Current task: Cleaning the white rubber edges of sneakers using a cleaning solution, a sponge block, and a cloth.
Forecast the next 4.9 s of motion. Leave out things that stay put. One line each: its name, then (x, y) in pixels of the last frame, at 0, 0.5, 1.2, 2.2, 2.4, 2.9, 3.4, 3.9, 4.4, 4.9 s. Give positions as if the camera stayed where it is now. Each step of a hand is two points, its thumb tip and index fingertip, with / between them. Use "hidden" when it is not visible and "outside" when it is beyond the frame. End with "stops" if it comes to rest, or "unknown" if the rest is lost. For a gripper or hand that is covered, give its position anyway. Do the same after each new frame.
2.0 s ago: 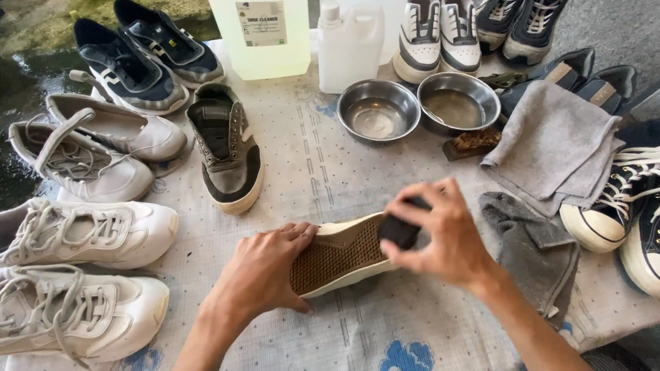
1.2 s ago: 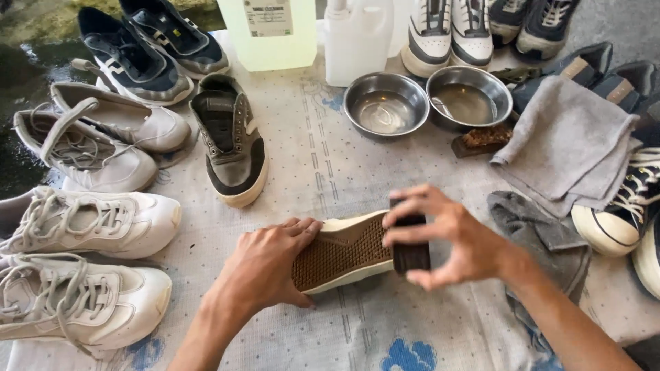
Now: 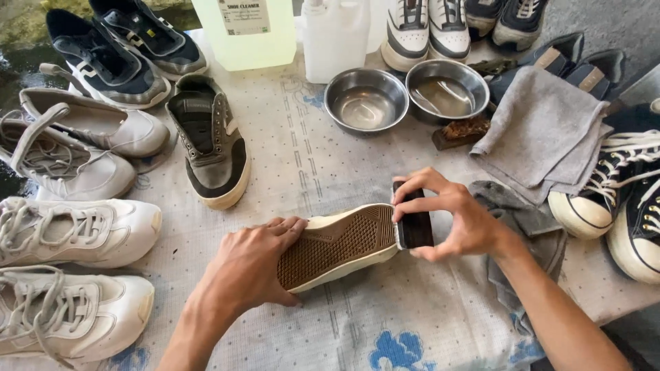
black sponge block: (412, 216) (412, 206) (386, 218) (393, 193) stops
left hand: (299, 307)/(303, 214) (301, 309)/(302, 214) (309, 302)/(305, 214) (346, 284)/(335, 236) (346, 285)/(337, 236) (339, 288)/(338, 241) (329, 281)/(339, 241) (330, 283)/(339, 236) (325, 290)/(335, 235) (332, 279)/(337, 239)
right hand: (413, 254)/(395, 221) (409, 243)/(396, 206) (378, 258)/(363, 215) (381, 224)/(376, 184) stops

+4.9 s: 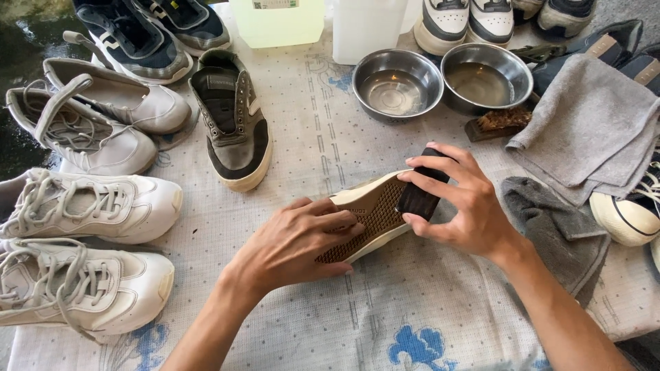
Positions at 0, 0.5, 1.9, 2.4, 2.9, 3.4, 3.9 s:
left hand: (354, 269)/(360, 228) (352, 265)/(360, 232) (358, 230)/(363, 225) (358, 230)/(362, 227) (348, 229)/(368, 227) (349, 227)/(369, 229) (360, 258)/(365, 190)
right hand: (405, 216)/(404, 176) (404, 217)/(404, 178) (407, 220)/(407, 181) (406, 217)/(406, 179) (407, 216)/(405, 181) (407, 220)/(406, 181) (382, 248)/(379, 225)

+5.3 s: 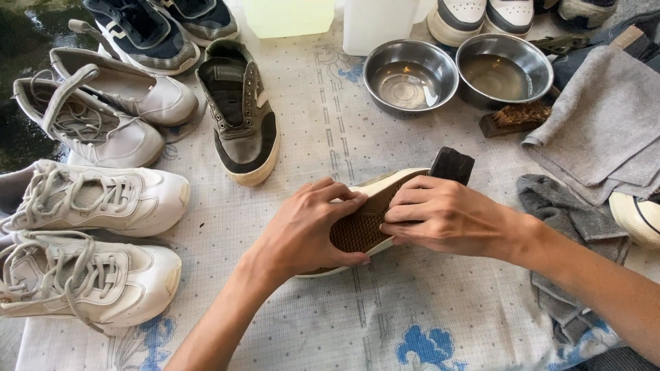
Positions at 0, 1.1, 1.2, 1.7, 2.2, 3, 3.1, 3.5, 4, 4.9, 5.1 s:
black sponge block: (443, 177) (443, 177) (443, 177) (443, 177) (443, 177) (443, 177) (443, 177) (435, 186) (413, 186) (414, 174) (433, 163)
right hand: (386, 235)/(397, 230) (389, 219)/(377, 228) (389, 219)/(376, 225) (394, 224)/(384, 228) (393, 234)/(388, 236) (390, 227)/(378, 224) (389, 212)/(382, 208) (418, 224)/(415, 184) (384, 217)/(386, 171) (378, 189)/(393, 161) (390, 180)/(406, 153)

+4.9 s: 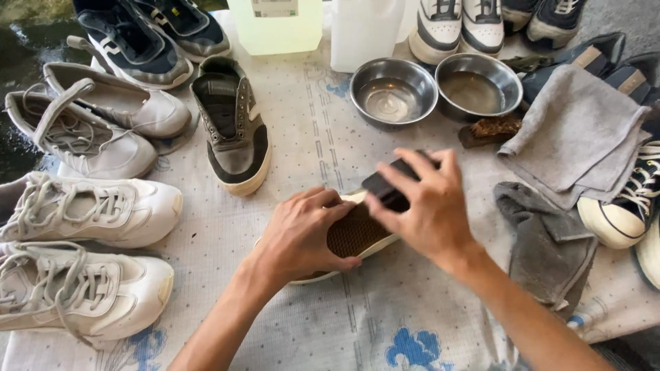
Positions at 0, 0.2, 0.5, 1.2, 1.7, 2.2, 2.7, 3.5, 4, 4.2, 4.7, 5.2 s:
black sponge block: (397, 180) (414, 170) (390, 184) (419, 168) (422, 167) (410, 182) (422, 190) (435, 197) (442, 198) (421, 217) (438, 202) (382, 92)
right hand: (366, 197)/(379, 171) (377, 188)/(391, 163) (359, 206)/(372, 179) (389, 178)/(404, 156) (395, 177)/(407, 157) (382, 199)/(392, 174) (402, 213)/(408, 182) (410, 216)/(424, 187) (421, 216)/(432, 185) (403, 243)/(409, 208) (423, 219)/(428, 188) (374, 101)/(380, 81)

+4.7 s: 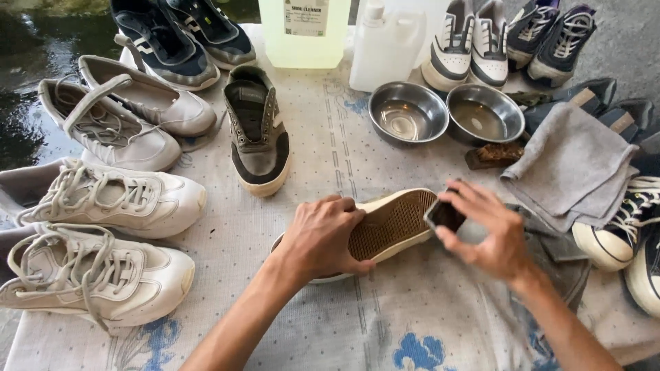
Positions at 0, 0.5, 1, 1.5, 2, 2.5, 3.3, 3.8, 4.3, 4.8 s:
black sponge block: (448, 213) (395, 109) (404, 118) stops
dark gray cloth: (547, 263) (547, 263) (547, 263) (495, 259) (415, 262) (480, 254) (449, 239) (457, 243) (469, 277) (452, 260)
left hand: (372, 270)/(359, 221) (372, 269)/(360, 218) (374, 264)/(360, 218) (320, 201)/(328, 176) (326, 203)/(332, 180) (325, 201)/(328, 184) (332, 203)/(336, 193) (348, 212)/(333, 183) (342, 216)/(334, 180) (315, 198)/(334, 177)
right hand: (433, 229)/(438, 200) (387, 117)/(393, 99) (524, 225)/(535, 209) (490, 225)/(487, 194) (382, 222)/(375, 212) (473, 198)/(465, 190) (438, 197)/(427, 189) (434, 192)/(422, 183) (409, 258)/(420, 234) (434, 214)/(435, 190)

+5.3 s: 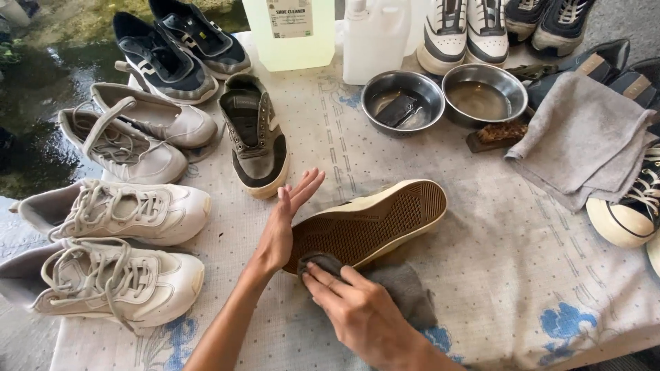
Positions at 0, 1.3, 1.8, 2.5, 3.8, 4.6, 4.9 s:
dark gray cloth: (382, 291) (354, 275) (349, 263) (365, 277) (436, 247) (445, 271) (435, 241)
left hand: (282, 191)/(326, 173) (239, 201)/(312, 170) (270, 211)/(325, 181) (271, 211)/(318, 169) (353, 281)/(353, 193) (353, 285)/(352, 203) (353, 285)/(353, 205)
right hand: (320, 290)/(305, 273) (288, 268)/(269, 246) (338, 229)/(328, 204) (311, 282)/(289, 272) (437, 217)/(434, 192) (432, 251)/(429, 226) (434, 200)/(430, 178)

